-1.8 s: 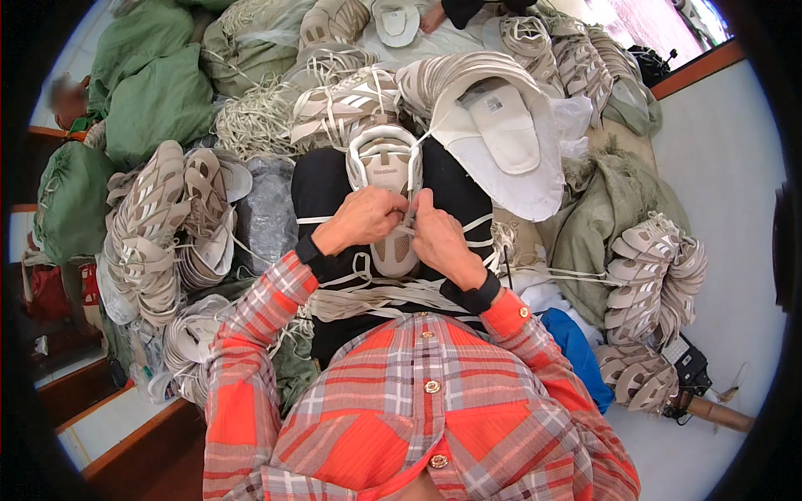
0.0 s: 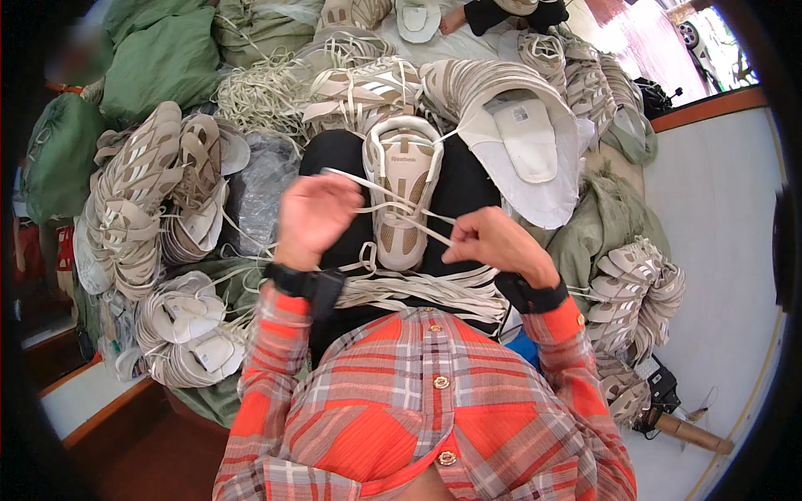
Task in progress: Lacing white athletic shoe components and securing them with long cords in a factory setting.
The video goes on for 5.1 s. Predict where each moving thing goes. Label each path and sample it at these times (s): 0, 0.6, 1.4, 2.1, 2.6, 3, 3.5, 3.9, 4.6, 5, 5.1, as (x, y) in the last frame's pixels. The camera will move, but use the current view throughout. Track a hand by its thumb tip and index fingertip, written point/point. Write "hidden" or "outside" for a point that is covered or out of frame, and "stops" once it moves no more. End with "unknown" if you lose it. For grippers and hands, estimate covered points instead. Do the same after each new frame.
flat white shoelace: (399, 210) (333, 214) (385, 215) (384, 213) (390, 200) (406, 196) (418, 200) (425, 206) (421, 204) (425, 211) (417, 207)
right hand: (452, 258)/(462, 248) (362, 231)/(365, 225) (404, 212)/(403, 193) (414, 206)/(409, 189) (527, 161)/(518, 160) (631, 191)/(629, 175) (707, 254)/(708, 248) (456, 202)/(454, 196) (435, 206)/(436, 206) (438, 210)/(441, 198) (435, 199)/(442, 184)

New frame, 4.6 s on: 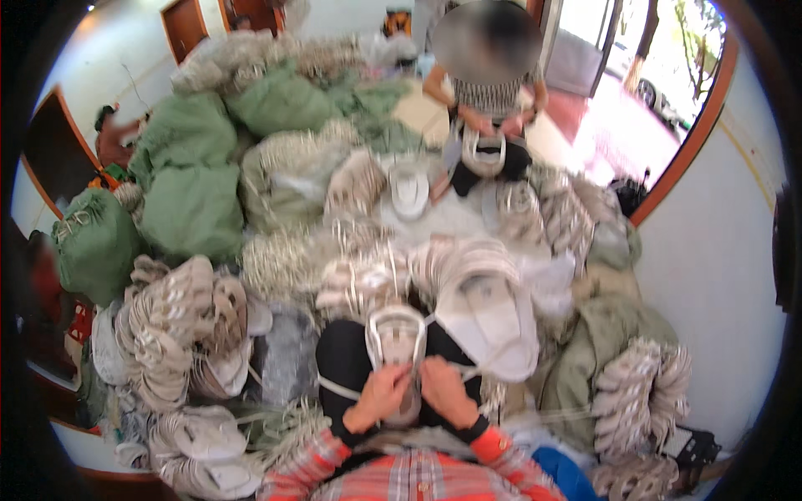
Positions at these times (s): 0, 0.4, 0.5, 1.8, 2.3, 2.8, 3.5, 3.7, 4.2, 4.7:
flat white shoelace: (411, 373) (414, 379) (408, 376) (373, 370) (399, 376) (412, 363) (401, 374) (400, 373) (401, 373) (394, 375)
left hand: (406, 378)/(408, 366) (408, 376)/(411, 369) (405, 368)/(407, 362) (67, 327)/(66, 330) (389, 323)/(392, 312) (391, 336)/(397, 325) (403, 337)/(405, 328) (403, 337)/(407, 327) (399, 351)/(413, 333) (408, 342)/(410, 333)
right hand: (423, 374)/(424, 373) (424, 378)/(426, 368) (422, 369)/(426, 356) (400, 357)/(397, 348) (690, 285)/(674, 236) (657, 329)/(659, 307) (418, 369)/(413, 360) (414, 369)/(410, 359) (412, 369)/(410, 360) (397, 368)/(396, 361)

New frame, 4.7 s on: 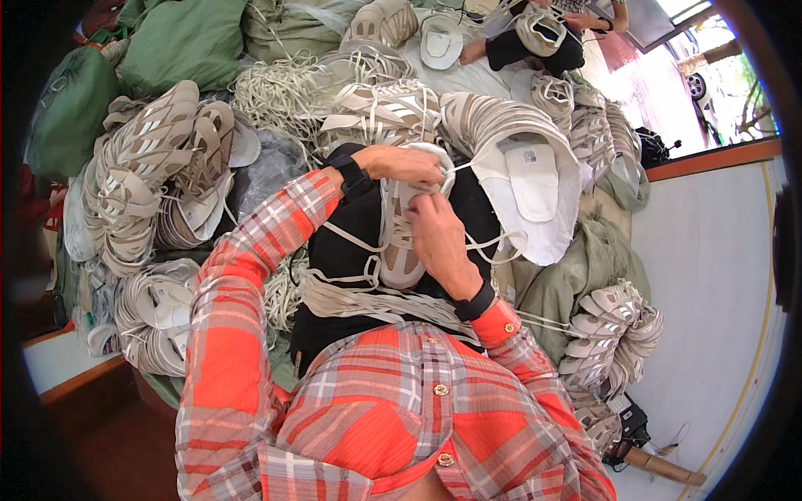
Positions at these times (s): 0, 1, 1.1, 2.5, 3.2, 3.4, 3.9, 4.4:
flat white shoelace: (406, 223) (414, 213) (415, 214) (398, 210) (366, 215) (359, 227) (350, 221) (359, 232)
left hand: (431, 187)/(430, 179) (408, 191)/(404, 193) (404, 190)/(403, 192) (272, 199)/(275, 192) (209, 240)/(215, 237) (319, 222)/(332, 205) (237, 262)/(242, 255) (324, 240)/(328, 247)
right hand: (414, 214)/(417, 205) (461, 229)/(458, 224) (456, 226)/(453, 221) (430, 206)/(436, 201) (379, 215)/(385, 223) (367, 228)/(376, 236) (385, 219)/(395, 228) (383, 230)/(392, 236)

